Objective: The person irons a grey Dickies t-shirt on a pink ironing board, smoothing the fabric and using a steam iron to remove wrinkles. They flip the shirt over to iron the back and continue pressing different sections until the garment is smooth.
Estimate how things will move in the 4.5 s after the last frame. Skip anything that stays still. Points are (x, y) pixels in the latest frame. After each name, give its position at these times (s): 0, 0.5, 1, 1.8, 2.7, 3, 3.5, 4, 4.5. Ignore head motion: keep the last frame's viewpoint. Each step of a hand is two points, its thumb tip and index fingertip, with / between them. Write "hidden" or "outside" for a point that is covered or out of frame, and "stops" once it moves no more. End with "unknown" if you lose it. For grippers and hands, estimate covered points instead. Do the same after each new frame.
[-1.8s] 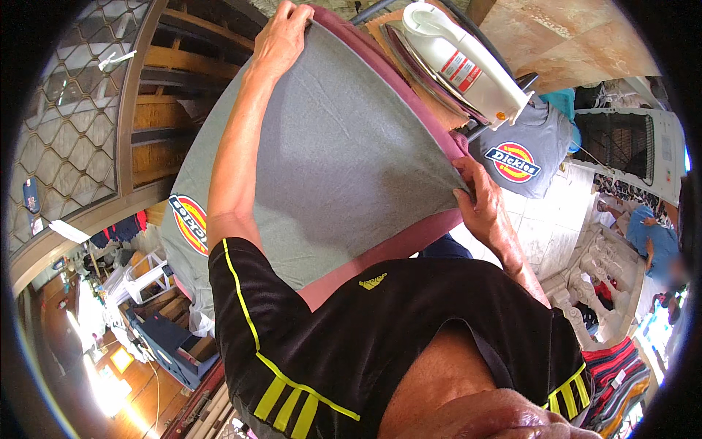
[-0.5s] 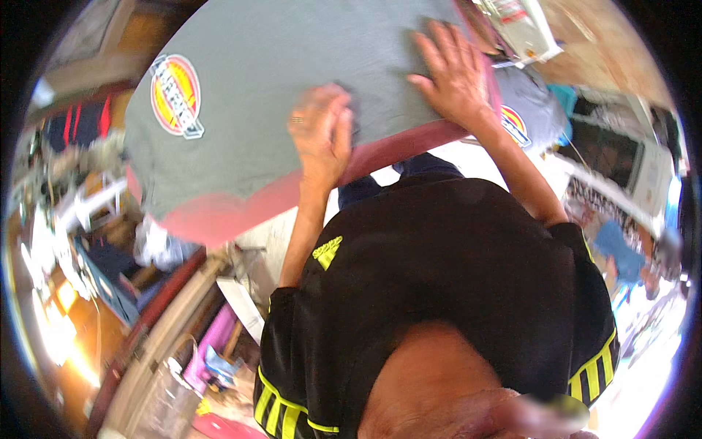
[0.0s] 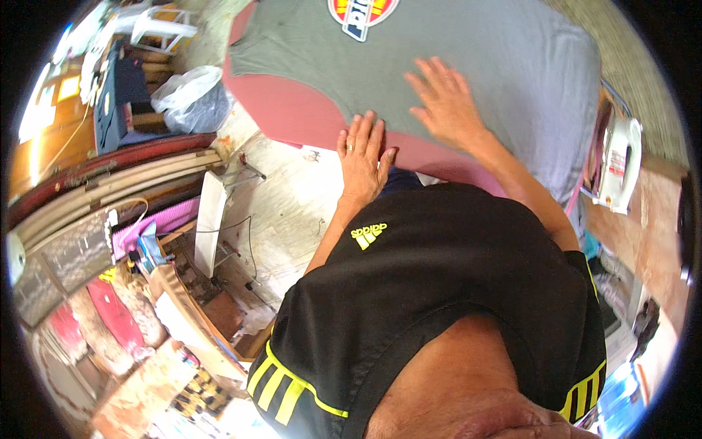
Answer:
white steam iron: (616, 162) (616, 162) (616, 162) (616, 162) (616, 162) (607, 156) (537, 104) (565, 37) (561, 55)
left hand: (390, 149)/(380, 124) (247, 61)/(235, 64) (242, 52)/(228, 50) (423, 125)/(425, 77) (541, 206)/(561, 180) (531, 210)/(551, 190) (529, 218)/(553, 208) (536, 216)/(553, 206) (535, 211)/(549, 204)
right hand: (414, 107)/(409, 74) (375, 131)/(355, 98) (380, 140)/(357, 112) (485, 37)/(487, 7) (599, 190)/(612, 179) (619, 144)/(618, 148) (542, 114)/(550, 99) (563, 2)/(572, 9) (561, 43)/(563, 34)

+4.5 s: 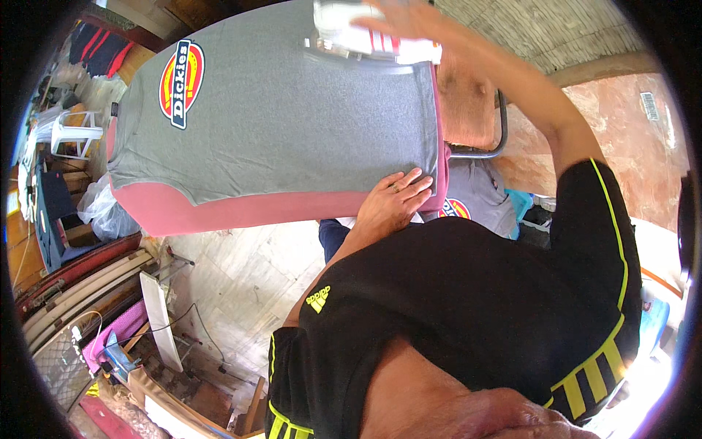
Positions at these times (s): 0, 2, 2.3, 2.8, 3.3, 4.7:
white steam iron: (371, 35) (302, 162) (280, 66) (279, 46) (343, 71) (213, 178)
left hand: (414, 206)/(427, 191) (229, 177)/(205, 170) (232, 178)/(209, 168) (297, 179)/(277, 147) (278, 173)/(256, 150) (187, 208)/(186, 203)
right hand: (355, 23)/(365, 12) (292, 163)/(308, 136) (253, 60)/(273, 40) (258, 32)/(282, 18) (326, 62)/(346, 48) (195, 182)/(212, 159)

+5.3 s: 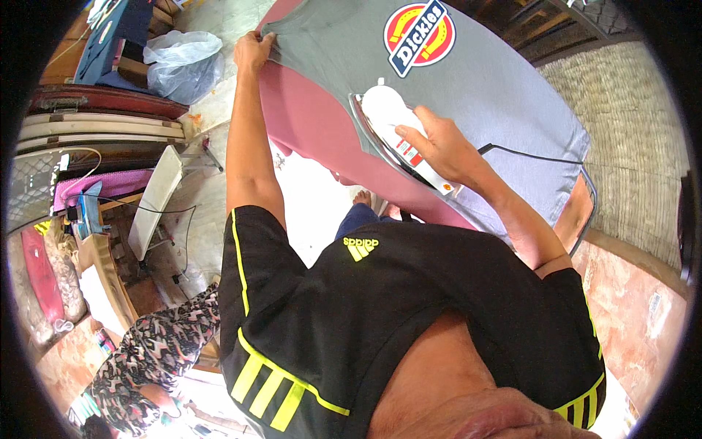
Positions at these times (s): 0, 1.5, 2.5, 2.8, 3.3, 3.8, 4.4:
grey Dickies t-shirt: (450, 93) (461, 102) stops
white steam iron: (400, 137) (311, 65) (395, 128) (406, 159) (394, 128) (298, 51) (371, 98)
left hand: (272, 34)/(260, 36) (354, 51)/(353, 37) (445, 134)/(444, 124) (452, 181)/(454, 171) (461, 135)/(445, 123) (324, 19)/(322, 18) (415, 78)/(413, 74)
right hand: (398, 128)/(409, 125) (311, 74)/(304, 67) (398, 141)/(394, 127) (406, 171)/(407, 150) (405, 151)/(404, 124) (308, 61)/(300, 45) (373, 101)/(368, 84)

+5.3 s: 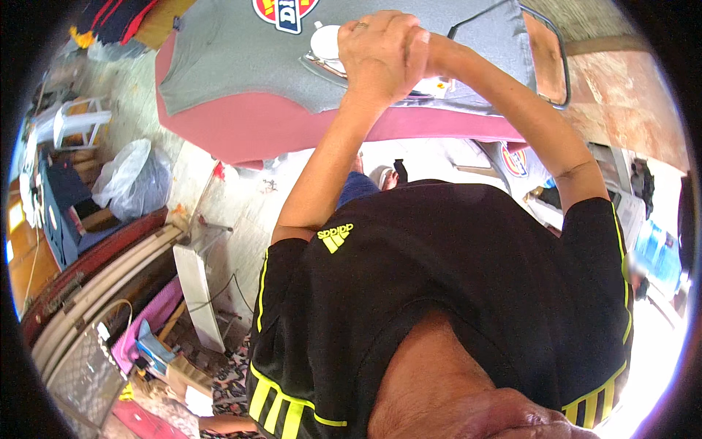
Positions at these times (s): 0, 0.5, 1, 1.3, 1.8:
white steam iron: (373, 64) (436, 57) (409, 38) (471, 85) (492, 101)
left hand: (428, 42)/(420, 31) (373, 85)/(343, 51) (346, 87)/(318, 63) (339, 81)/(312, 58) (331, 80)/(305, 58)
right hand: (388, 78)/(380, 63) (440, 43)/(435, 34) (402, 25)/(406, 20) (477, 85)/(474, 67) (500, 101)/(499, 87)

